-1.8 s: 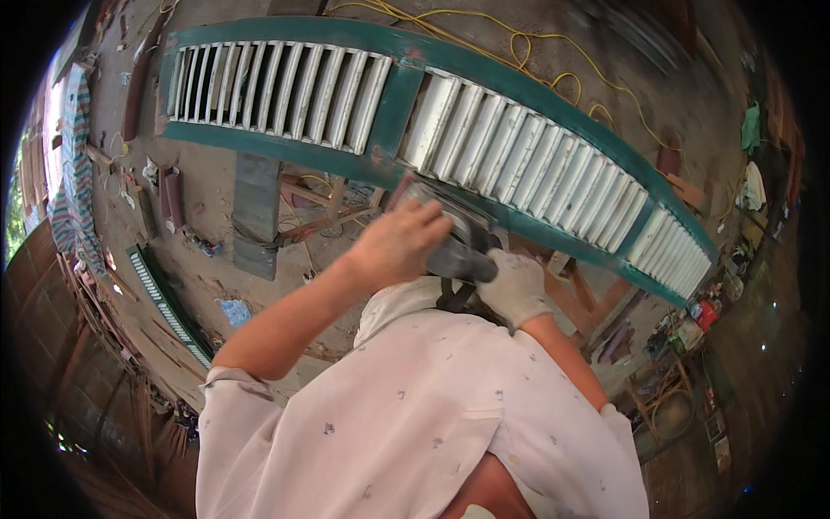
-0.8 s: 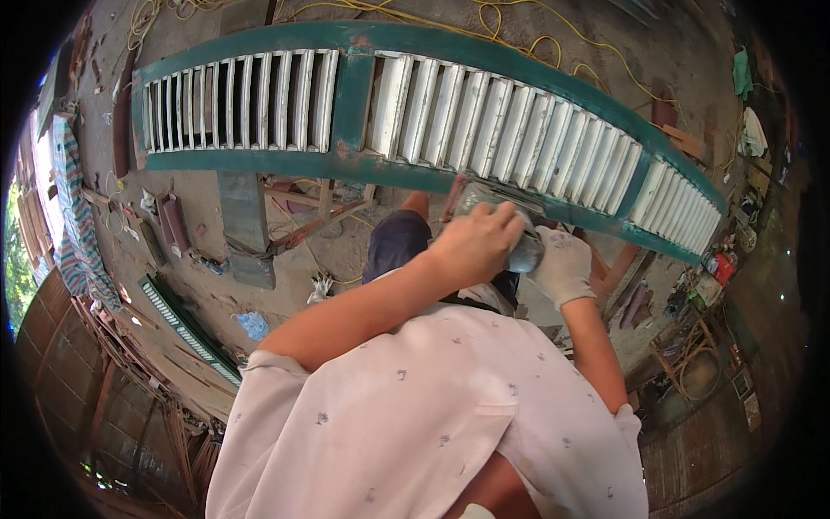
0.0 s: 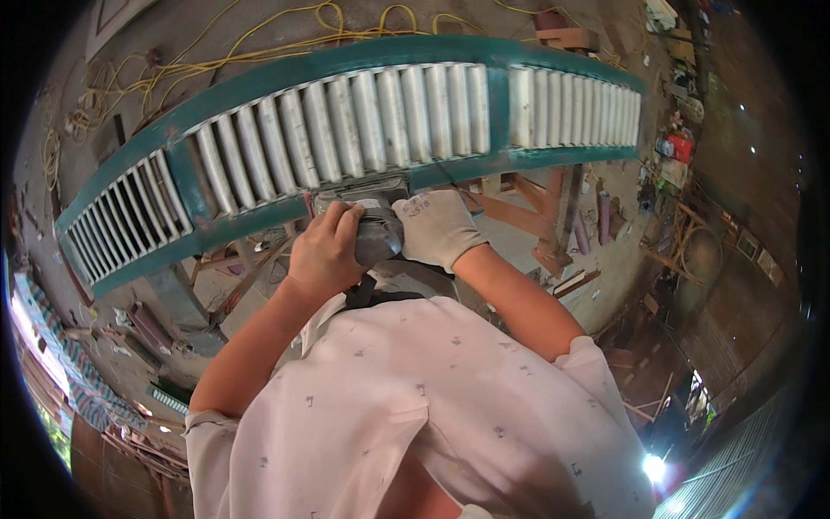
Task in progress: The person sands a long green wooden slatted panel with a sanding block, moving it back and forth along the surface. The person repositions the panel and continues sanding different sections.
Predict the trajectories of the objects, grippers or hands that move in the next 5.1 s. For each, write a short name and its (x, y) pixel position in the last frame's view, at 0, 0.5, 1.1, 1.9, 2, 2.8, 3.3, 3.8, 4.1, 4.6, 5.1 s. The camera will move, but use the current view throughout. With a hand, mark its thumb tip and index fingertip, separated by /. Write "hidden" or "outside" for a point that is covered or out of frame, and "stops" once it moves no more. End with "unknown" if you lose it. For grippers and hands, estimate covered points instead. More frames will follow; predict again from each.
grey electric hand sander: (367, 223) (505, 196) (514, 193) (517, 117) (518, 139) (468, 30) (284, 47) (204, 70) (255, 34) (168, 111) (241, 77)
left hand: (360, 256)/(360, 208) (497, 218)/(507, 184) (483, 200)/(481, 159) (321, 245)/(298, 239) (335, 234)/(308, 214) (348, 224)/(327, 198) (271, 24)/(258, 32) (183, 72)/(178, 67) (238, 30)/(219, 13) (195, 211)/(177, 235) (187, 221)/(179, 251)
right hand: (405, 229)/(406, 221) (529, 212)/(526, 196) (522, 222)/(539, 182) (505, 145)/(527, 139) (510, 163)/(530, 154) (501, 53)/(484, 2) (302, 66)/(296, 25) (187, 111)/(189, 72) (259, 73)/(259, 38) (175, 121)/(153, 90) (254, 81)/(222, 46)

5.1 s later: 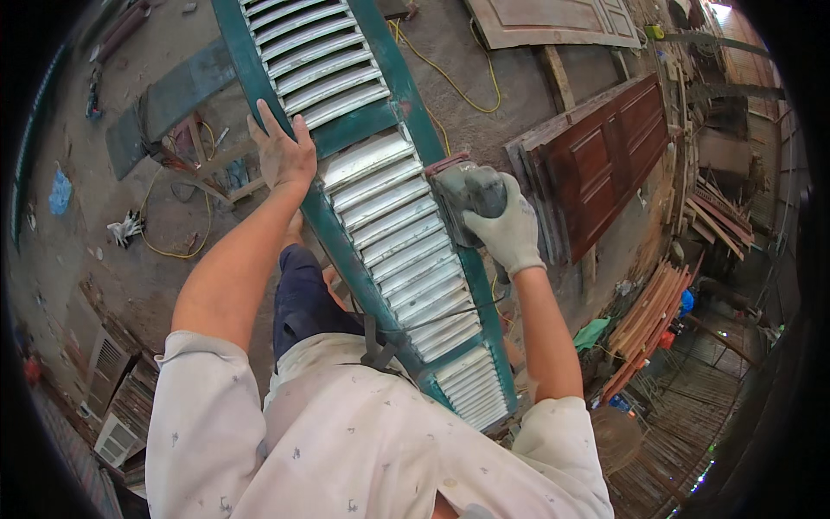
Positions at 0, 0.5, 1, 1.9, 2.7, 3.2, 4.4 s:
grey electric hand sander: (468, 195) (430, 122) (443, 126) (443, 117) (463, 176) (453, 137) (469, 165)
left hand: (298, 116)/(256, 102) (299, 120)/(258, 103) (301, 117)/(260, 102) (300, 119)/(259, 103) (307, 122)/(267, 99) (316, 127)/(276, 98) (477, 170)/(486, 153)
right hand: (469, 211)/(493, 174) (446, 141)/(458, 93) (447, 140)/(471, 97) (445, 130)/(477, 105) (462, 195)/(491, 164) (450, 142)/(476, 117) (448, 171)/(482, 145)

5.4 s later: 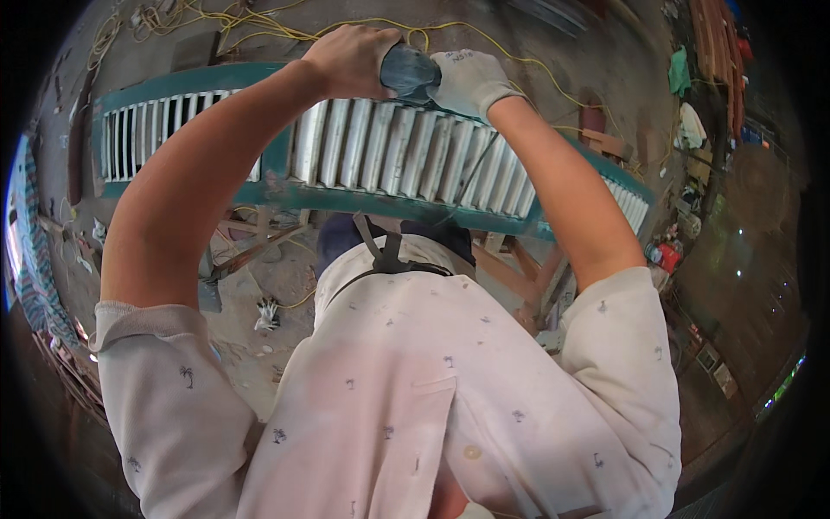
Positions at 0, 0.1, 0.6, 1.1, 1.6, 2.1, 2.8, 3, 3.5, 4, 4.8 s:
grey electric hand sander: (410, 73) (442, 82) (531, 114) (578, 136) (521, 110) (409, 90) (347, 82) (385, 79) (488, 97) (564, 129) (554, 125)
left hand: (388, 90)/(392, 44) (421, 99)/(424, 55) (519, 128)/(520, 89) (566, 149)/(570, 115) (517, 126)/(525, 84) (394, 90)/(394, 45) (328, 81)/(323, 36) (367, 81)/(364, 40) (484, 112)/(487, 72) (561, 145)/(563, 112) (552, 144)/(557, 106)
right hand: (430, 88)/(435, 71) (460, 98)/(463, 81) (548, 124)/(544, 110) (582, 148)/(581, 139) (537, 117)/(538, 113) (437, 76)/(441, 73) (373, 60)/(381, 58) (411, 70)/(419, 66) (506, 107)/(511, 103) (568, 139)/(567, 129) (561, 134)/(565, 128)

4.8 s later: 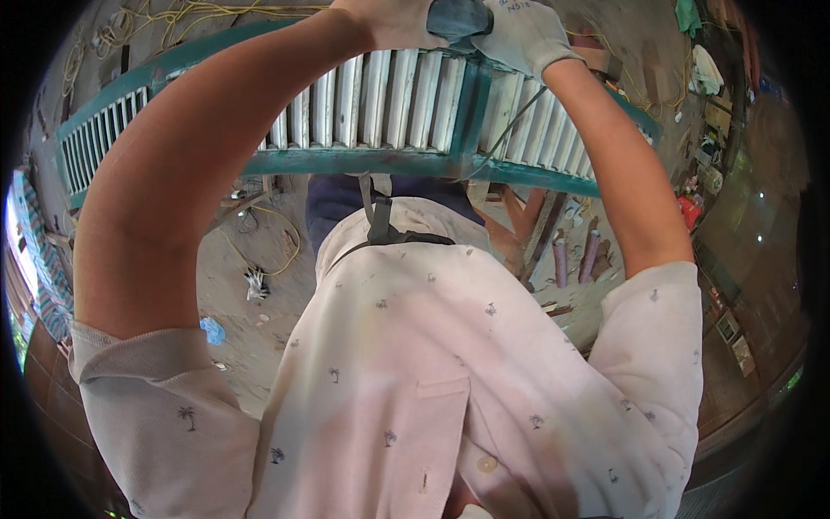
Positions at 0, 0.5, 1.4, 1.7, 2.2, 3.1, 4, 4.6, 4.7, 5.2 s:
grey electric hand sander: (458, 19) (378, 10) (181, 48) (189, 39) (194, 32) (246, 15) (342, 14) (494, 36) (461, 25) (246, 25)
left hand: (447, 41)/outside (362, 34)/outside (169, 61)/(149, 32) (174, 52)/(145, 38) (175, 40)/(144, 28) (226, 39)/outside (338, 38)/outside (490, 52)/(476, 12) (457, 43)/(442, 1) (244, 45)/(226, 7)
right hand: (478, 32)/(490, 27) (402, 15)/(422, 9) (198, 25)/(213, 13) (202, 7)/outside outside (270, 13)/(281, 2) (387, 12)/(389, 7) (518, 52)/(520, 40) (491, 41)/(493, 29) (281, 13)/(291, 4)

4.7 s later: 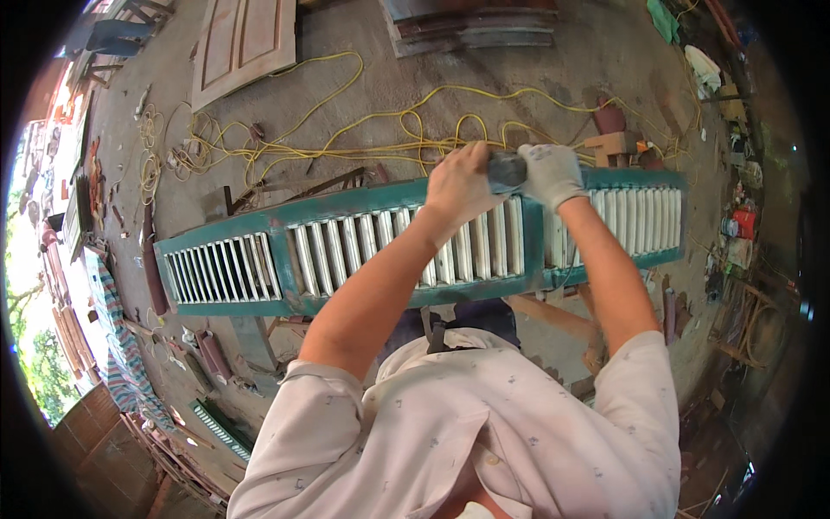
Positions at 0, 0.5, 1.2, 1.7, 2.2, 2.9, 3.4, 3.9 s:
grey electric hand sander: (504, 171) (344, 192) (404, 165) (315, 192) (294, 189) (486, 167) (381, 173) (521, 164)
left hand: (506, 191)/(486, 158) (349, 211)/(325, 178) (409, 190)/(381, 154) (290, 178)/(292, 174) (260, 181)/(262, 181) (487, 145)/(480, 150) (351, 161)/(348, 164) (520, 141)/(510, 146)
right hand: (528, 175)/(527, 163) (369, 181)/(374, 171) (419, 187)/(406, 149) (325, 213)/(314, 172) (308, 206)/(301, 171) (514, 187)/(496, 141) (402, 189)/(384, 152) (547, 180)/(524, 134)

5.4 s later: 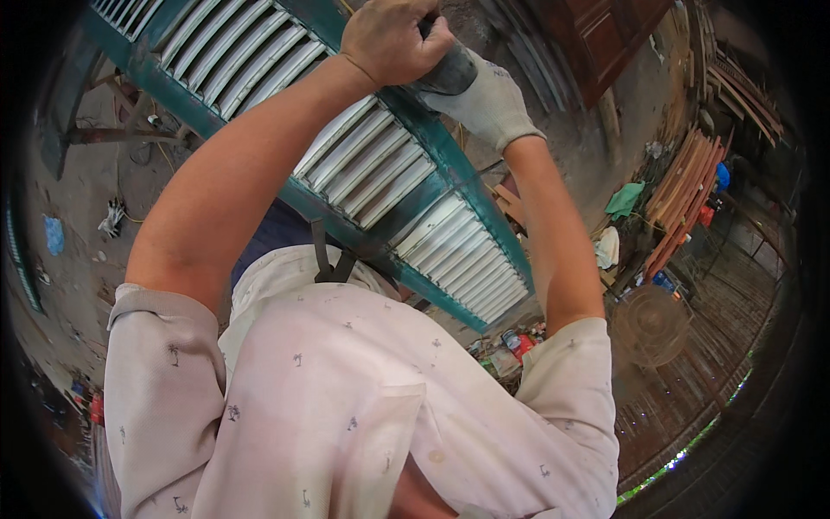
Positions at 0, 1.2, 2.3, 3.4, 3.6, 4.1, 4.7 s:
grey electric hand sander: (438, 70) (463, 110) (463, 51) (478, 202) (457, 194) (487, 162) (505, 134)
left hand: (444, 28)/(430, 23) (474, 71)/(460, 64) (374, 128)/(388, 104) (321, 262)/(352, 244) (269, 250)/(291, 240) (174, 209)/(178, 193) (264, 200)/(266, 153)
right hand: (423, 101)/(447, 53) (443, 134)/(467, 87) (451, 89)/(466, 73) (453, 216)/(473, 212) (428, 210)/(449, 215) (468, 169)/(476, 185) (502, 138)/(502, 138)

